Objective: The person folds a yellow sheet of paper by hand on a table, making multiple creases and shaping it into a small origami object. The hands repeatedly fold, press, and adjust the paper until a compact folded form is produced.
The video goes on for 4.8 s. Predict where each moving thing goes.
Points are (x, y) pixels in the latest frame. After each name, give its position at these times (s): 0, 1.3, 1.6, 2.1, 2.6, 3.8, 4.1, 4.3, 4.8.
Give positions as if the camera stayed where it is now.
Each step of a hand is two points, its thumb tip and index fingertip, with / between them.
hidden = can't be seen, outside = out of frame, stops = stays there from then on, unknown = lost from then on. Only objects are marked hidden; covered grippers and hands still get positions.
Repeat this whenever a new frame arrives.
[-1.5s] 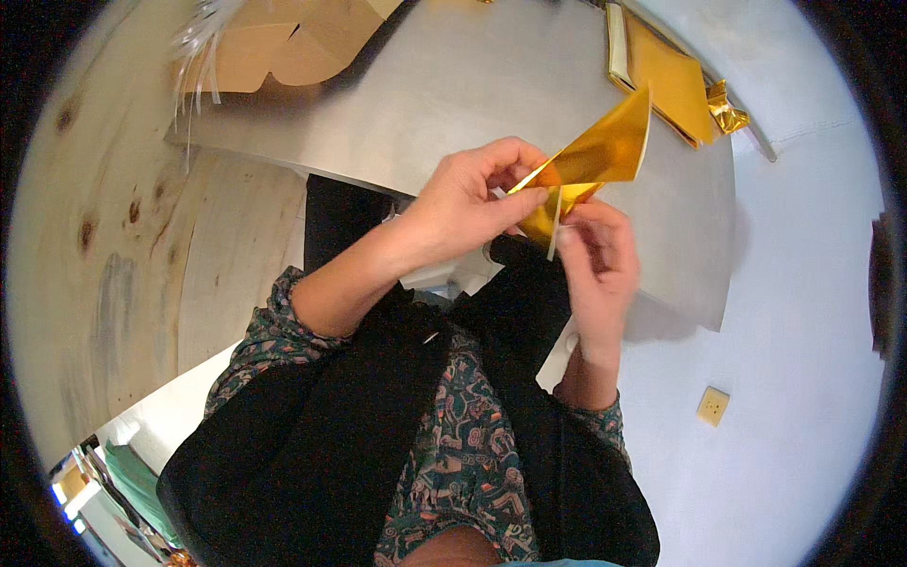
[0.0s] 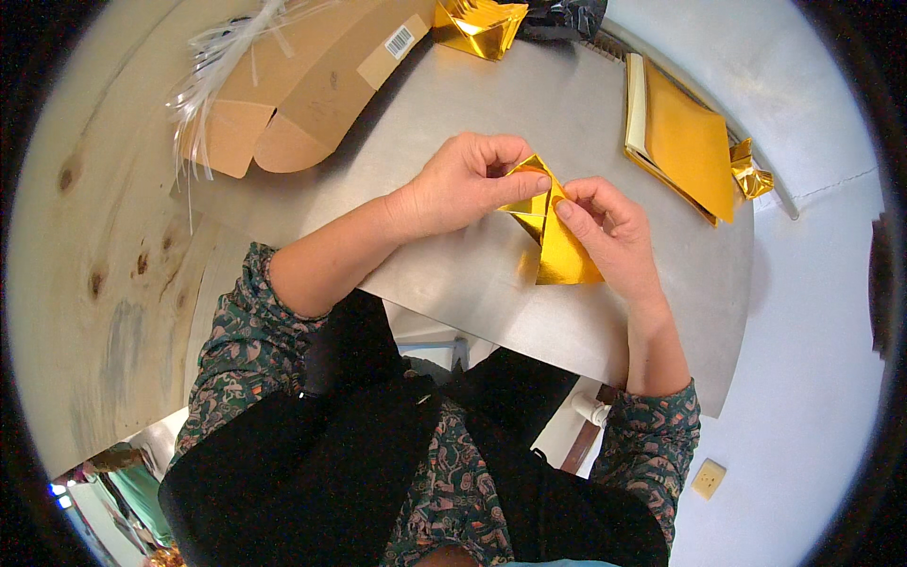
folded gold foil paper: (550, 224) (548, 238) (551, 234) (556, 233) (542, 239) (546, 242) (540, 233) (568, 190) (548, 139)
left hand: (544, 184)/(533, 195) (548, 201)/(542, 209) (549, 188)/(539, 207) (545, 191)/(532, 210) (543, 204)/(529, 212) (550, 209)/(540, 221) (542, 201)/(533, 206) (536, 166)/(524, 163) (549, 158)/(555, 195)
right hand: (556, 207)/(557, 203) (553, 218)/(561, 218) (563, 216)/(567, 220) (568, 213)/(569, 218) (559, 224)/(563, 226) (563, 226)/(565, 234) (564, 227)/(571, 234) (583, 200)/(593, 202) (562, 203)/(567, 178)

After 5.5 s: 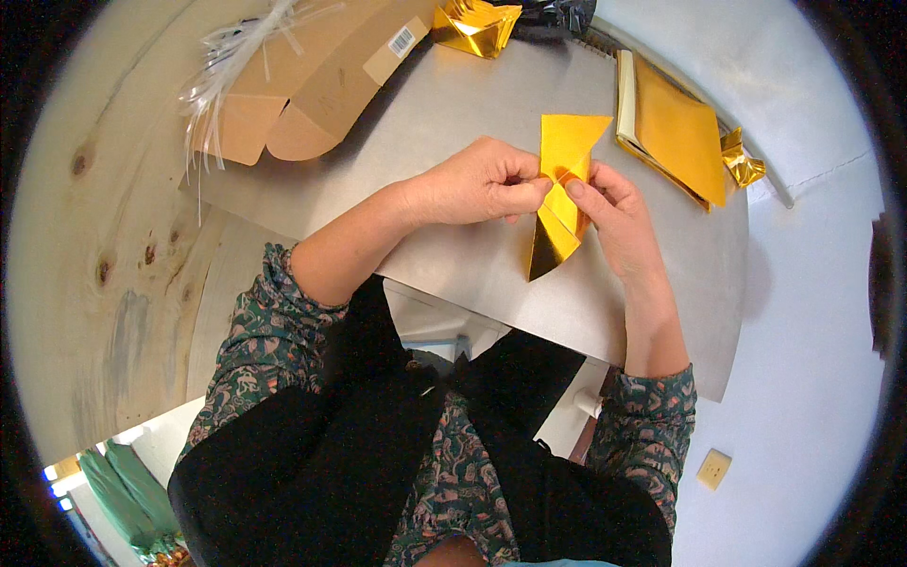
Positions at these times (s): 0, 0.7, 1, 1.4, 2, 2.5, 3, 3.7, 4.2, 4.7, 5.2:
folded gold foil paper: (564, 187) (570, 178) (567, 169) (569, 168) (557, 150) (575, 124) (552, 143) (550, 155) (549, 158) stops
left hand: (546, 187)/(521, 209) (560, 178)/(560, 193) (556, 163)/(562, 178) (558, 178)/(564, 179) (547, 159)/(554, 155) (545, 170)/(537, 166) (541, 164)/(534, 160) (542, 165)/(547, 165) (540, 171)/(549, 167) (545, 177)/(553, 175) (547, 173)/(556, 175)
right hand: (569, 176)/(560, 177) (571, 176)/(566, 179) (568, 178)/(566, 189) (572, 177)/(569, 183) (577, 196)/(566, 170) (589, 182)/(582, 168) (581, 177)/(569, 181) (578, 180)/(577, 161) (578, 174)/(570, 172) (579, 176)/(576, 180) (582, 176)/(579, 179)

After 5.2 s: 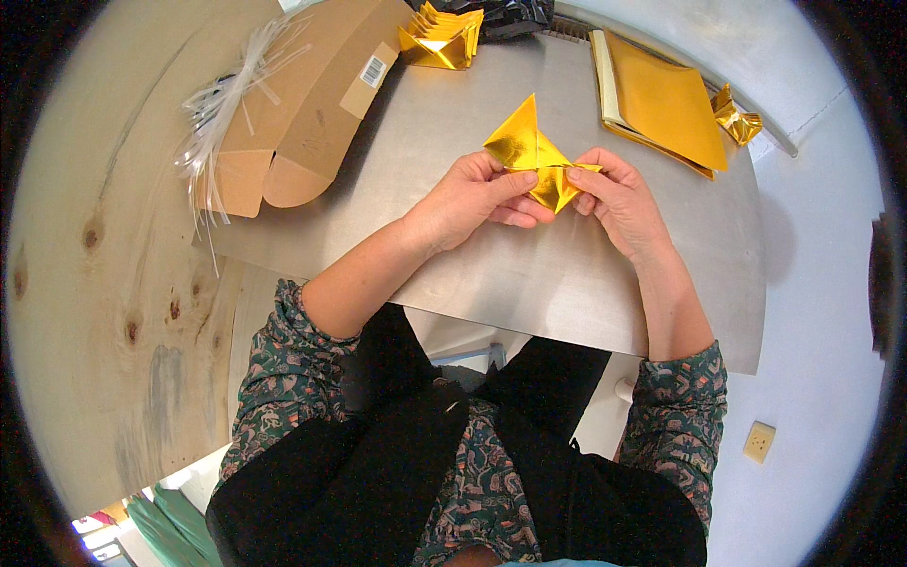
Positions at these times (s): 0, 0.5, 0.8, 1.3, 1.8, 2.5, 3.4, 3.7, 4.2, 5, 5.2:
folded gold foil paper: (540, 160) (539, 160) (525, 143) (528, 148) (531, 154) (536, 163) (538, 162) (537, 162) (538, 163) (541, 167) (540, 170)
left hand: (534, 172)/(545, 172) (529, 168)/(541, 169) (519, 156)/(531, 152) (522, 160)/(534, 158) (526, 167)/(538, 163) (533, 174)/(542, 174) (542, 185)/(545, 179) (536, 180)/(544, 183) (532, 175)/(542, 182) (534, 179)/(542, 187) (534, 183)/(542, 189)
right hand: (570, 168)/(569, 171) (569, 165)/(567, 168) (558, 169)/(554, 171) (556, 179)/(553, 179) (571, 161)/(557, 171) (576, 157)/(567, 176) (566, 165)/(557, 168) (564, 165)/(555, 170) (570, 158)/(559, 168) (583, 151)/(566, 169) (580, 153)/(568, 173)

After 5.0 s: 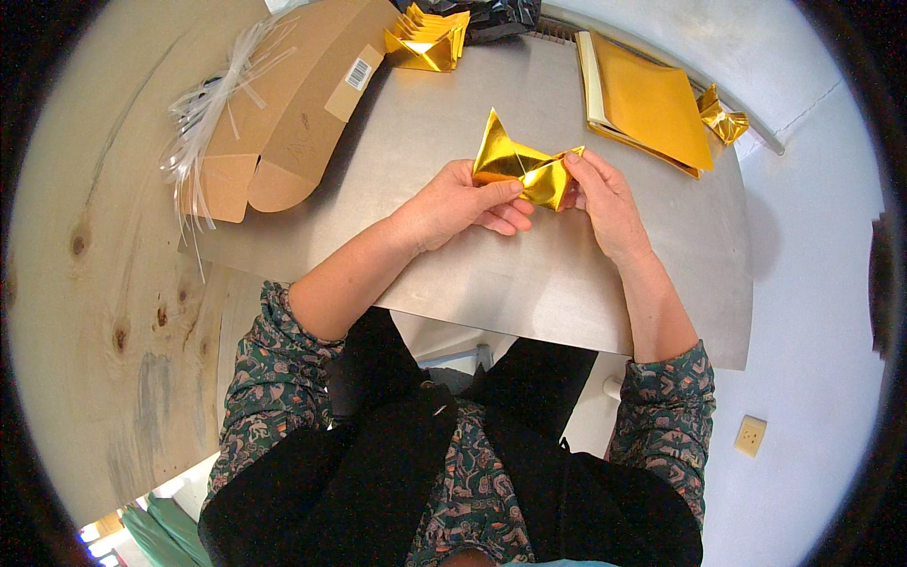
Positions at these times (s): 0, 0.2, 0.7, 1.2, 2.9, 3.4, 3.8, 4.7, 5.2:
folded gold foil paper: (526, 169) (525, 171) (516, 153) (518, 154) (518, 159) (525, 167) stops
right hand: (568, 152)/(552, 170) (565, 154)/(554, 174) (544, 175)/(543, 176) (547, 176)/(547, 181) (546, 175)/(544, 180) (570, 152)/(555, 164) (570, 151)/(558, 165) (564, 159)/(562, 171) (575, 148)/(562, 167)

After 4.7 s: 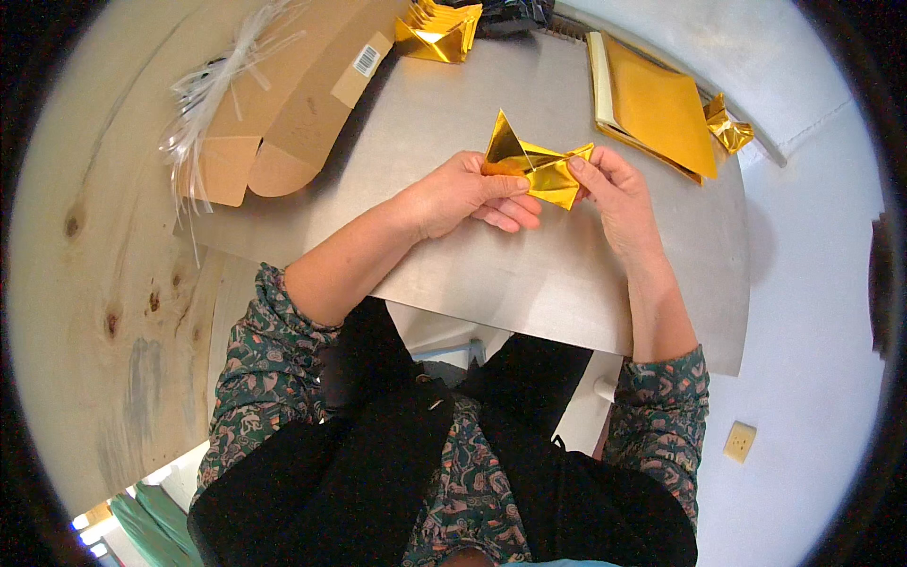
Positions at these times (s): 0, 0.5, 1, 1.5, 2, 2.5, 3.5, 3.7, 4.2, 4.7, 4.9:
folded gold foil paper: (536, 169) (533, 162) (528, 155) (529, 155) (531, 157) (531, 154) (540, 147) (543, 147) (537, 152) (522, 147) (532, 201)
left hand: (524, 177)/(533, 187) (524, 170)/(532, 181) (518, 160)/(529, 169) (521, 163)/(530, 173) (523, 169)/(532, 179) (514, 138)/(536, 176) (515, 141)/(530, 158) (521, 150)/(532, 166) (519, 145)/(524, 165) (516, 172)/(523, 166) (516, 208)/(522, 205)
right hand: (572, 158)/(569, 170) (583, 147)/(570, 166) (561, 171)/(567, 191) (560, 181)/(570, 198) (590, 151)/(595, 146) (547, 193)/(550, 162) (564, 168)/(579, 176) (562, 169)/(579, 175) (551, 180)/(557, 164) (615, 150)/(621, 139) (568, 176)/(565, 162)

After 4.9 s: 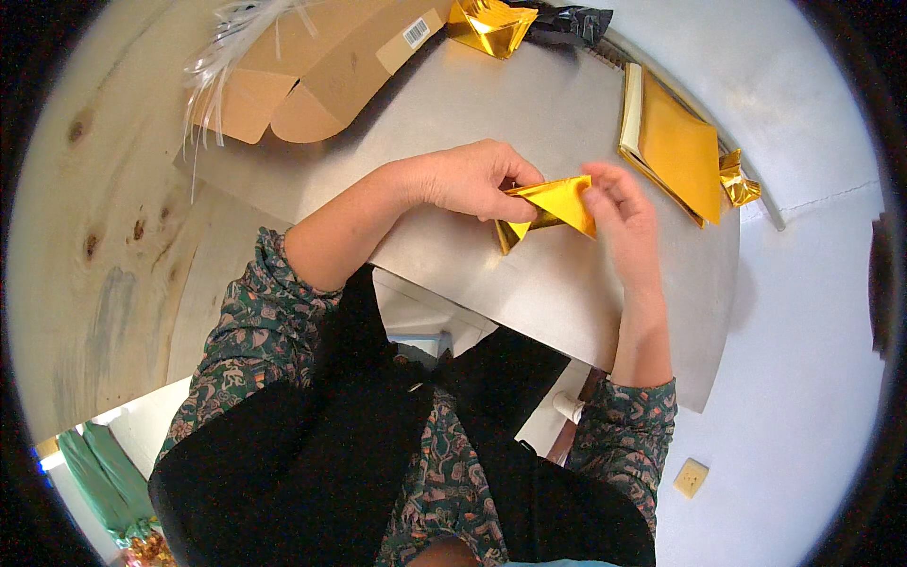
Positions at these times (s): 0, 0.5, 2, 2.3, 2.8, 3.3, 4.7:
folded gold foil paper: (547, 207) (571, 185) (556, 205) (558, 201) (556, 207) (558, 221) (554, 220)
left hand: (532, 210)/(536, 209) (549, 165)/(541, 171) (552, 171)/(543, 188) (548, 153)/(549, 178) (552, 165)/(547, 189) (564, 200)/(543, 204) (553, 175)/(541, 185)
right hand: (587, 192)/(586, 178) (598, 189)/(599, 173) (575, 203)/(577, 196) (577, 198)/(578, 192) (572, 205)/(574, 199) (570, 206)/(567, 205) (567, 200)/(565, 203)

